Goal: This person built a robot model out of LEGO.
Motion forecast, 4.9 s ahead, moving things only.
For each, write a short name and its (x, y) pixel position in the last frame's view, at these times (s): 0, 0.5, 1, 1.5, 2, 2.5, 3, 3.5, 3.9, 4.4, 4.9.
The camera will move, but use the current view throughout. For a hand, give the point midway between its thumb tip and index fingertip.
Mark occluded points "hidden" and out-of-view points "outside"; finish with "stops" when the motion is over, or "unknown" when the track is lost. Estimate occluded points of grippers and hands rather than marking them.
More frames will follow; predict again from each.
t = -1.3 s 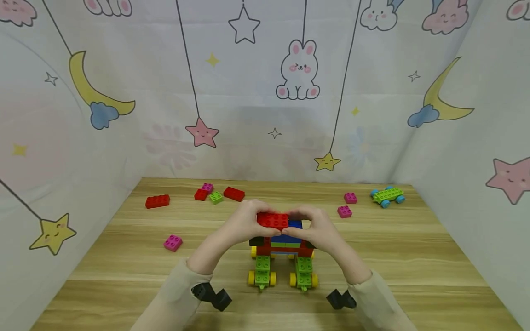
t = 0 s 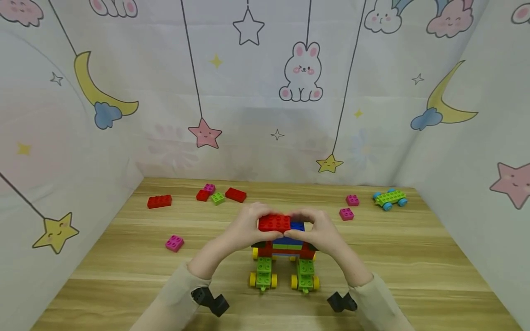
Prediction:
left hand: (278, 224) (271, 216) (245, 197) (236, 191) (237, 192) (235, 193) (236, 196) (238, 197) (240, 198) stops

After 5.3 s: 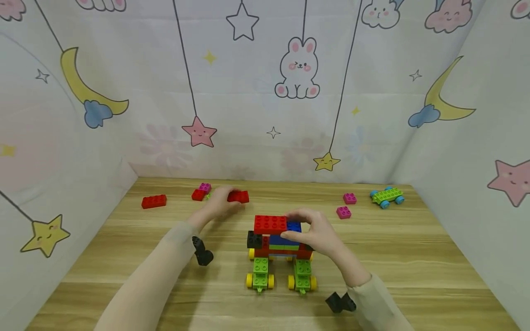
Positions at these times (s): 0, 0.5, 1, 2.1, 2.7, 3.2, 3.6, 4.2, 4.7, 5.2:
long red brick: (238, 196) (243, 186) (259, 184) (298, 215) (306, 217) (306, 219) (305, 220) stops
left hand: (237, 196) (243, 187) (259, 184) (297, 213) (291, 216) (292, 219) (291, 219) (286, 219) (280, 222) (281, 223)
right hand: (278, 225) (277, 224) (282, 216) (298, 213) (306, 215) (300, 217) (294, 219) (293, 219) (291, 222) (288, 222)

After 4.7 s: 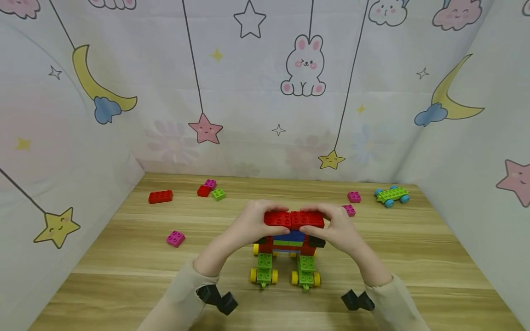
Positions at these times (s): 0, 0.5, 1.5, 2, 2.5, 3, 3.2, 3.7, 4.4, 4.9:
left hand: (285, 219) (285, 220) (285, 221) (285, 220) (284, 220) (284, 220) (284, 220) (285, 220) (271, 208) (226, 198)

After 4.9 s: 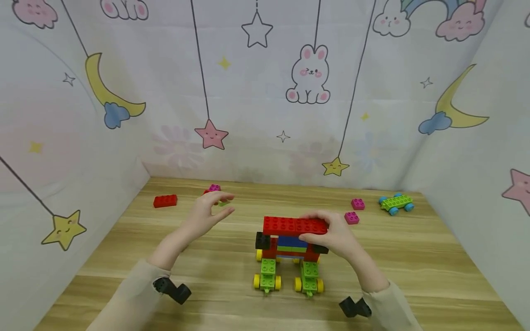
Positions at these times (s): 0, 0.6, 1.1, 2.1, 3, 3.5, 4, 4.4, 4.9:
long red brick: (166, 200) (166, 200) (166, 200) (166, 199) (166, 201) (167, 202) (171, 197) (195, 183) (245, 188)
left hand: (231, 202) (168, 193) (162, 195) (167, 198) (166, 202) (166, 203) (171, 198) (193, 186) (241, 190)

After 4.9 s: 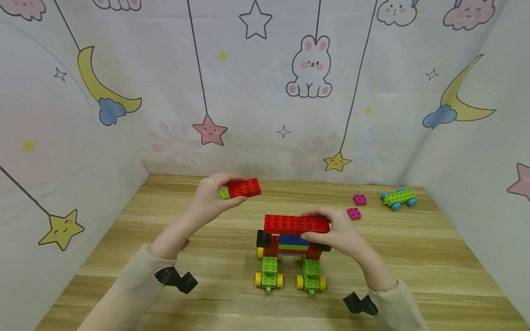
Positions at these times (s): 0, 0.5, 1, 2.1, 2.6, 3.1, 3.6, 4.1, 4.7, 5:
long red brick: (244, 188) (273, 194) (291, 207) (297, 216) stops
left hand: (241, 188) (269, 194) (286, 204) (285, 212) stops
right hand: (296, 224) (302, 213) (300, 207) (299, 214) stops

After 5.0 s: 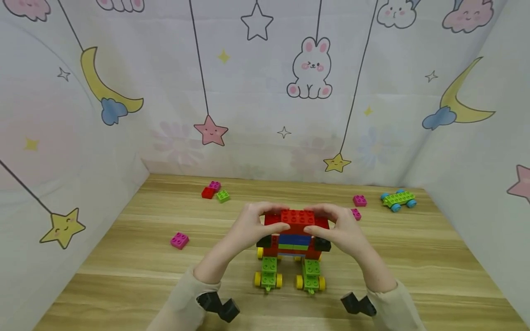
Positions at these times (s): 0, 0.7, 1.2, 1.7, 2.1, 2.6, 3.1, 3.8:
left hand: (285, 216) (285, 216) (281, 215) (261, 212) (226, 210) (192, 213) (180, 223) (182, 235)
right hand: (299, 217) (299, 218) (293, 215) (288, 217) stops

